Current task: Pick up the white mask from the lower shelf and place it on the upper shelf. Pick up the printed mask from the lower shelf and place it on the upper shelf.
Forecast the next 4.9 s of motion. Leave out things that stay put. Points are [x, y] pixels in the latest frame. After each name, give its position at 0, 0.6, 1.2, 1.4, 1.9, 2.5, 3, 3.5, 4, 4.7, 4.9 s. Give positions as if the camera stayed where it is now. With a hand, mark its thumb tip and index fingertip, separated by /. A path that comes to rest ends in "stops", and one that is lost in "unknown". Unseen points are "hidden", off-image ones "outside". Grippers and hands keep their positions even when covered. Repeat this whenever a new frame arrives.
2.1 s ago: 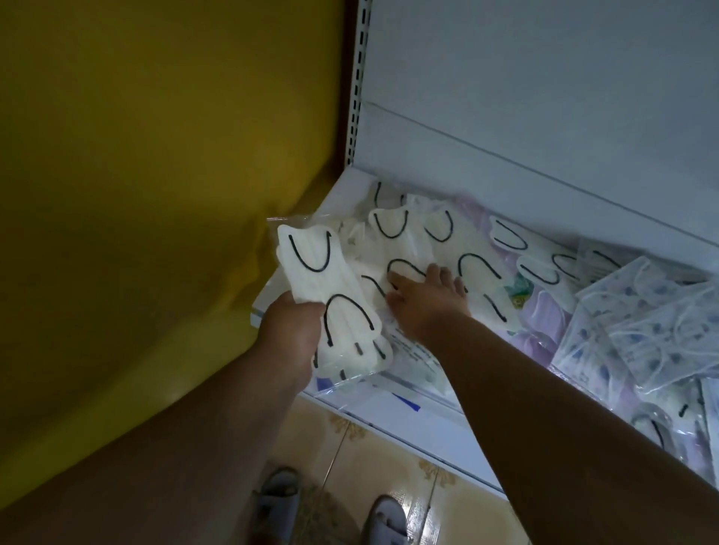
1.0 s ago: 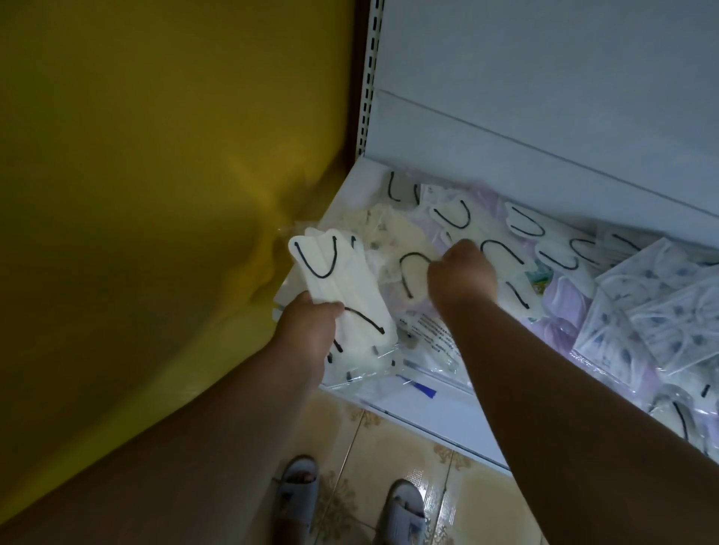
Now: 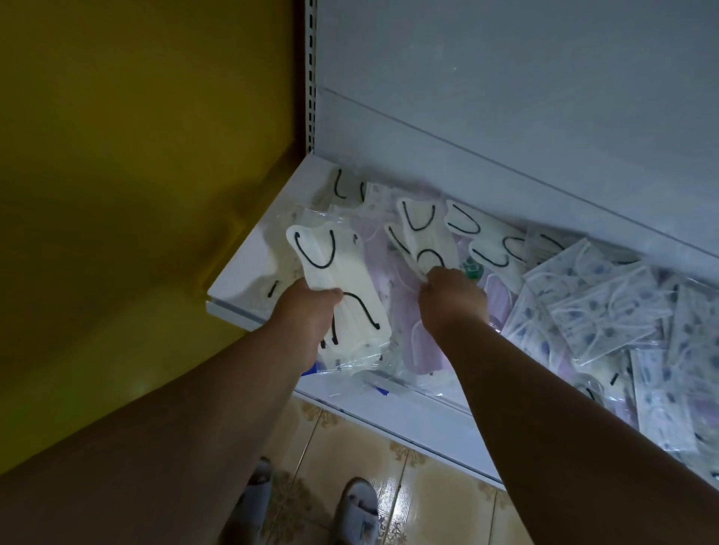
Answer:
bunch of white masks with black ear loops: [339, 292] [365, 324] outside hidden hidden hidden outside outside outside hidden hidden
left hand: [340, 284]/[332, 281] [364, 331]/[365, 316] outside unknown
right hand: [433, 280]/[433, 282] [388, 339]/[414, 332] outside unknown

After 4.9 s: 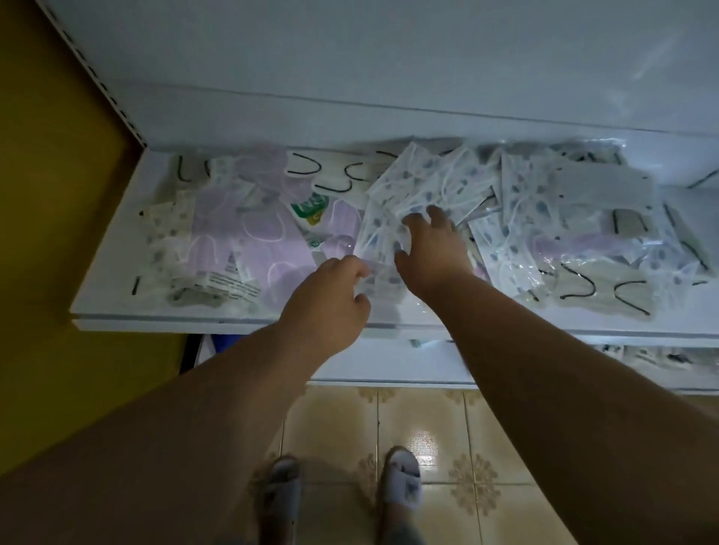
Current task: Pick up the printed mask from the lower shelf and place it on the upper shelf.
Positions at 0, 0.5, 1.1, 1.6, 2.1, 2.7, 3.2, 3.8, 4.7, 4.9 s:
bunch of blue-printed masks: [382, 234] [397, 226] [342, 242] [345, 252] [358, 239] [359, 239] [389, 242] [456, 269] [467, 259] [436, 252]
left hand: [364, 291]/[367, 269] [362, 226]/[384, 244] [322, 262]/[328, 247] [326, 257]/[330, 248] [338, 248]/[340, 249] [344, 252]/[342, 242] [378, 247]/[383, 245] [444, 273]/[436, 274] [448, 257]/[443, 258] [423, 252]/[410, 250]
right hand: [400, 247]/[409, 215] [413, 264]/[405, 261] [400, 251]/[397, 251] [388, 246]/[388, 209] [394, 259]/[388, 256] [398, 215]/[397, 209] [418, 271]/[412, 286] [513, 282]/[507, 278] [519, 249]/[507, 228] [519, 248]/[500, 226]

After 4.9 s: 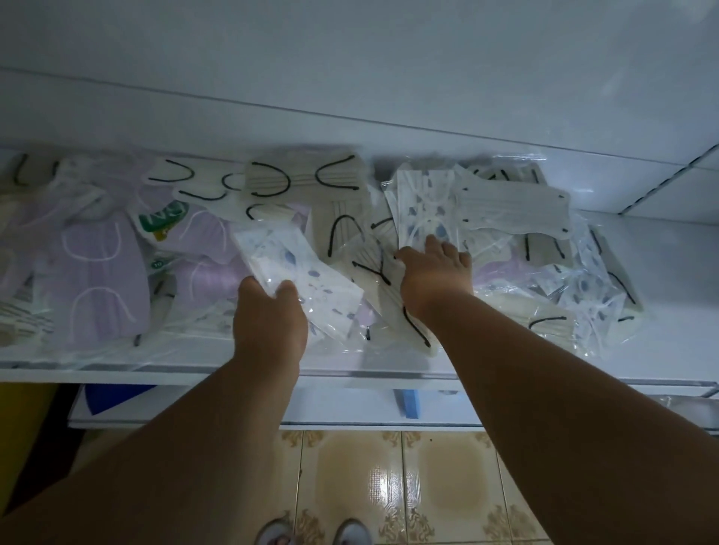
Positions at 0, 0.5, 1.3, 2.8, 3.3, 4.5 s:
bunch of blue-printed masks: [299, 278] [330, 284] [343, 275] hidden hidden hidden
left hand: [284, 277]/[275, 275] [314, 279]/[314, 278] [321, 272]/[331, 281] unknown
right hand: [417, 274]/[400, 248] [417, 270]/[417, 242] [360, 335]/[347, 319] unknown

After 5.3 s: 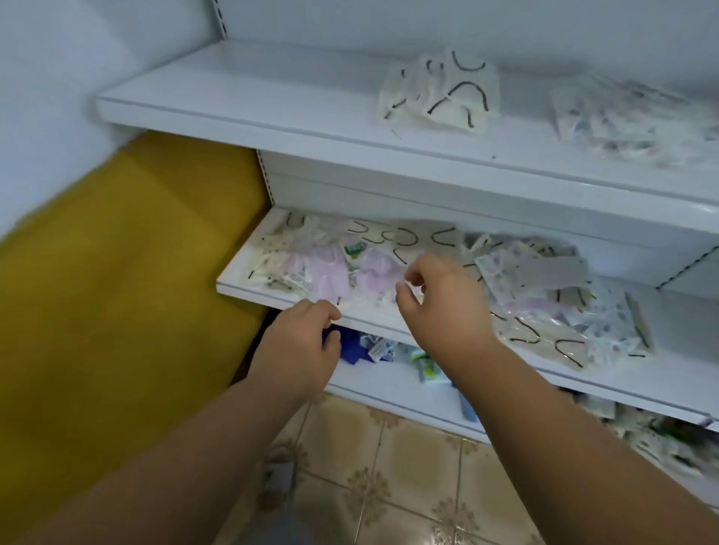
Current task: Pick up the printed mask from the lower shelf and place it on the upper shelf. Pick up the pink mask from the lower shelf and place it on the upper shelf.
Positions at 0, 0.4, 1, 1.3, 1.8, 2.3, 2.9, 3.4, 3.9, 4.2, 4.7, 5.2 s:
bunch of pink masks: [326, 273] [326, 273] [316, 272] [262, 266] [261, 276] [287, 257] [295, 260] [304, 258] [323, 270] [319, 266] [341, 289] [360, 296]
left hand: [333, 332]/[337, 317] [269, 290]/[277, 280] [304, 275]/[310, 278] [255, 266]/[256, 266] [251, 274]/[257, 271] [281, 259]/[284, 257] [287, 260]/[288, 258] [296, 263]/[303, 256] [315, 262]/[319, 265] [316, 272]/[317, 267] [333, 292]/[335, 285] [353, 297]/[353, 292]
right hand: [402, 282]/[408, 281] [312, 273]/[319, 271] [319, 294]/[319, 294] [298, 268]/[298, 271] [303, 262]/[313, 257] [275, 263]/[298, 265] [332, 244]/[340, 241] [316, 262]/[315, 259] [345, 263]/[345, 257] [335, 273]/[333, 272] [391, 293]/[401, 278] [405, 289]/[410, 274]

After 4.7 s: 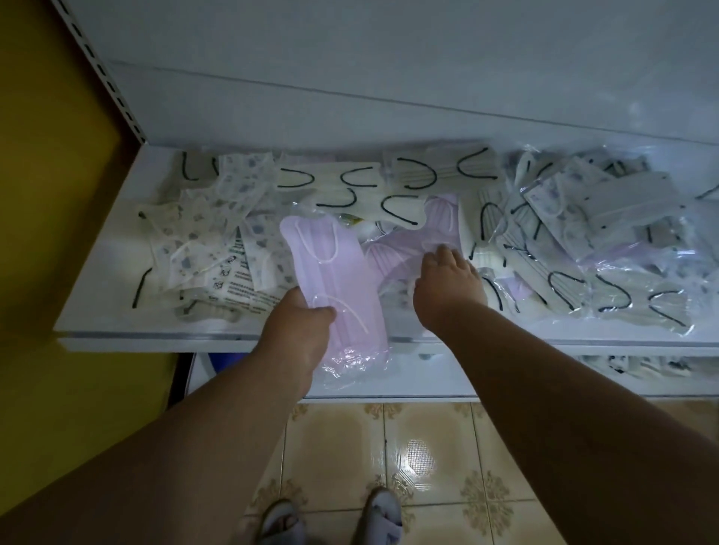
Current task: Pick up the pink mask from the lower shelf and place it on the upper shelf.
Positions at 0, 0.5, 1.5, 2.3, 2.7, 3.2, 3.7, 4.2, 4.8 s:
bunch of pink masks: [337, 292] [381, 298] [372, 304] outside hidden hidden hidden hidden outside
left hand: [332, 308]/[332, 294] [370, 307]/[363, 294] [368, 295]/[380, 307] outside outside unknown
right hand: [425, 281]/[430, 250] [443, 268]/[444, 240] [386, 379]/[382, 356] outside outside unknown

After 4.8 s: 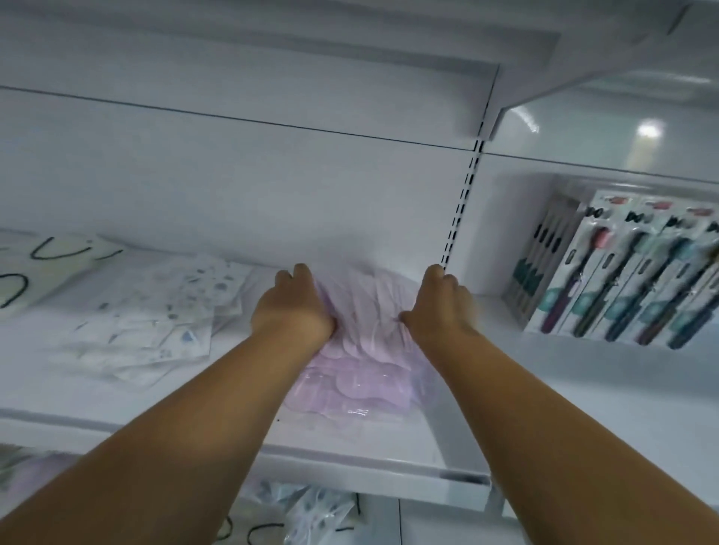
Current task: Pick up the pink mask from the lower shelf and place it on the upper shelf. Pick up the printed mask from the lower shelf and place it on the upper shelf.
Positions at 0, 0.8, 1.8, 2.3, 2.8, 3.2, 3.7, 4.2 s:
bunch of pink masks: [365, 331] [246, 410] hidden hidden hidden hidden hidden hidden
grey mask with black ear loops: [257, 433] [257, 433] [257, 433] [260, 434] [186, 443] [158, 448] [127, 457] hidden
small bunch of blue-printed masks: [191, 446] [191, 446] [191, 446] [191, 446] [191, 446] [191, 446] [224, 451] [159, 469]
left hand: [329, 315]/[305, 285] outside/[13, 520] [95, 530]/[112, 511] [159, 499]/[171, 486] [174, 473]/[180, 468] [141, 476]/[148, 467] [127, 506]/[138, 487] [142, 482]/[146, 478]
right hand: [405, 311]/[430, 288] [101, 476]/[119, 474] [163, 507]/[178, 490] [231, 467]/[234, 463] [174, 463]/[171, 455] [163, 472]/[195, 461] [222, 473]/[218, 473] [135, 534]/[136, 533]

